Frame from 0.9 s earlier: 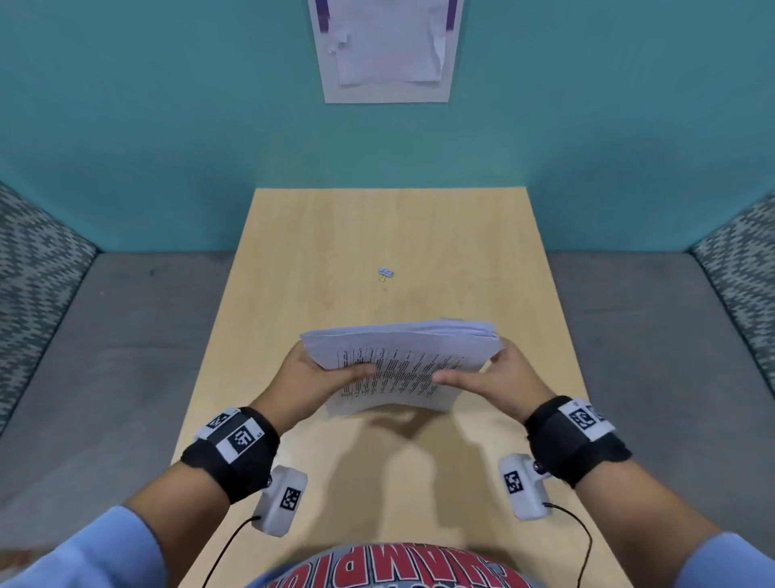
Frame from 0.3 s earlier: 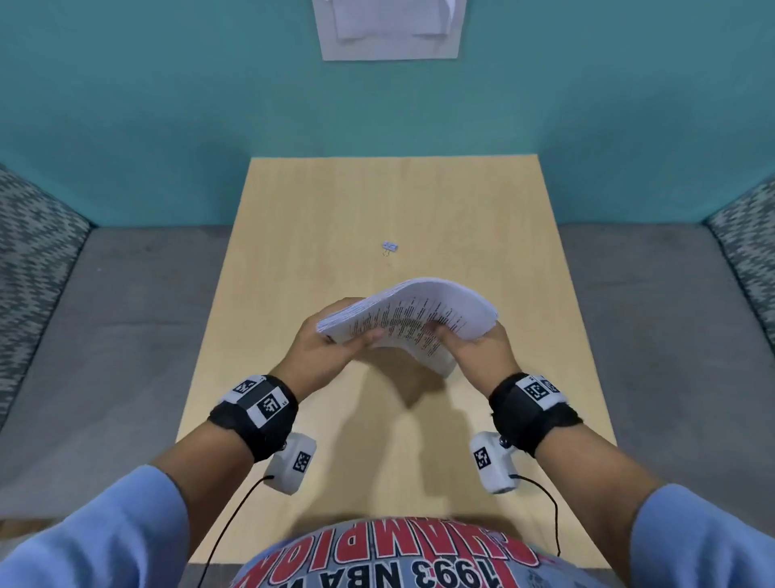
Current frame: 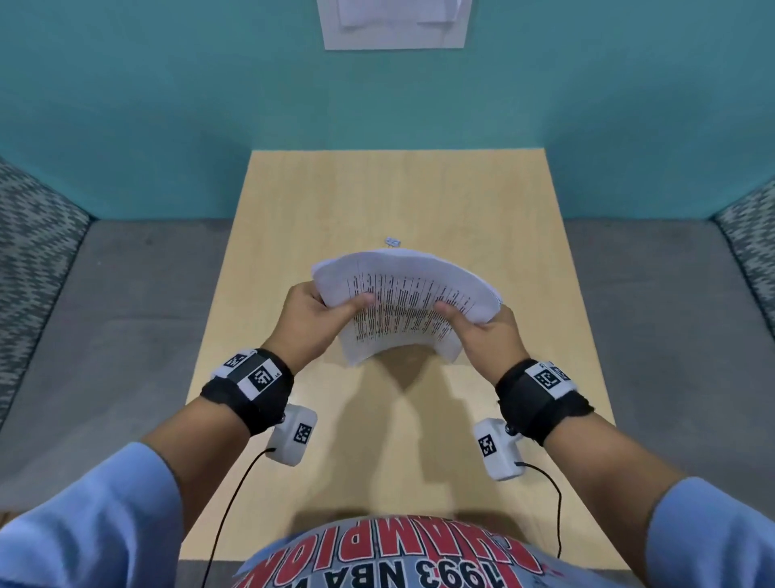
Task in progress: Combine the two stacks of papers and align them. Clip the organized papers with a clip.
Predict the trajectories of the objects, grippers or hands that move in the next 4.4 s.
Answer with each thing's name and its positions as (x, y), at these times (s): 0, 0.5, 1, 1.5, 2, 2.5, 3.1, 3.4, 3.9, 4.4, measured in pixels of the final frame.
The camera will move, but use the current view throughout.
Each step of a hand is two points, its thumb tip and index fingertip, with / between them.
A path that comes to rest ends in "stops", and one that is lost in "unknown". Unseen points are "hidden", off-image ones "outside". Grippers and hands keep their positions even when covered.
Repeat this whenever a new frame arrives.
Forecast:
stack of printed white papers: (404, 303) (406, 311) (400, 314) (380, 350) (278, 359) (257, 362) (321, 355) (393, 382) (423, 445) (391, 409)
small light blue binder clip: (394, 242) (394, 242) (394, 242) (394, 242) (394, 242) (407, 274) (426, 320) (417, 331) (389, 362) (436, 310)
left hand: (368, 297)/(364, 288) (382, 323)/(379, 305) (380, 326)/(372, 309) (349, 331)/(352, 317) (256, 340)/(252, 346) (228, 356)/(233, 351) (289, 350)/(293, 335) (350, 367)/(357, 350) (372, 390)/(382, 389) (346, 382)/(353, 359)
right hand: (438, 303)/(440, 303) (435, 317)/(439, 317) (430, 322)/(435, 326) (409, 337)/(406, 324) (400, 269)/(395, 245) (396, 261)/(388, 255) (437, 316)/(430, 318) (415, 324)/(406, 322) (419, 380)/(408, 353) (463, 341)/(449, 313)

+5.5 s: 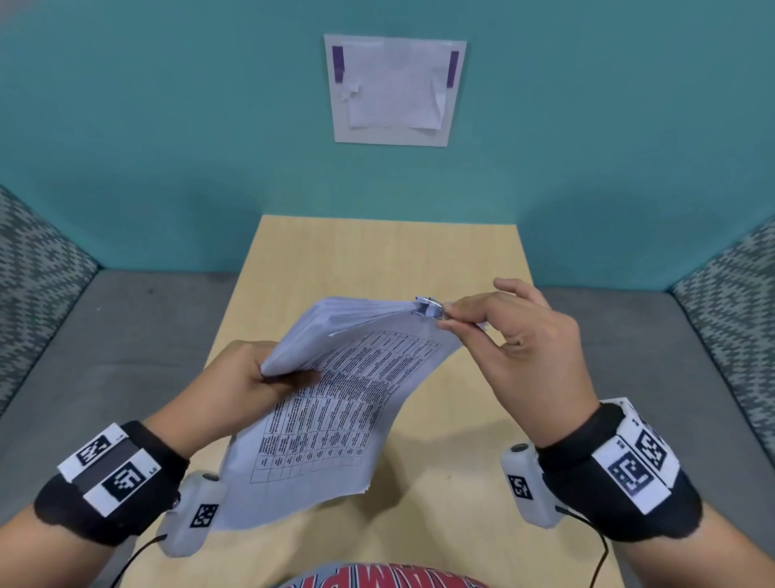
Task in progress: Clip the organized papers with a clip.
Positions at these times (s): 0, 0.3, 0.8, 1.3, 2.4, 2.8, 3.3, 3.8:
stack of printed white papers: (345, 398) (324, 393) (321, 398) (355, 407) (342, 424) (355, 382) (396, 365) (372, 386)
small light blue binder clip: (427, 308) (431, 320) (417, 334) (415, 305) (416, 327) (387, 253) (411, 297) (382, 316)
left hand: (314, 377)/(281, 389) (289, 370)/(290, 381) (290, 363)/(287, 372) (320, 383)/(300, 380) (316, 393)/(303, 391) (317, 358)/(324, 336) (346, 389)/(353, 376) (332, 416)/(317, 403)
right hand: (452, 320)/(455, 323) (451, 328)/(454, 332) (427, 357)/(430, 316) (413, 319)/(420, 280) (393, 340)/(405, 333) (443, 343)/(454, 312) (440, 381)/(436, 371) (429, 422)/(431, 393)

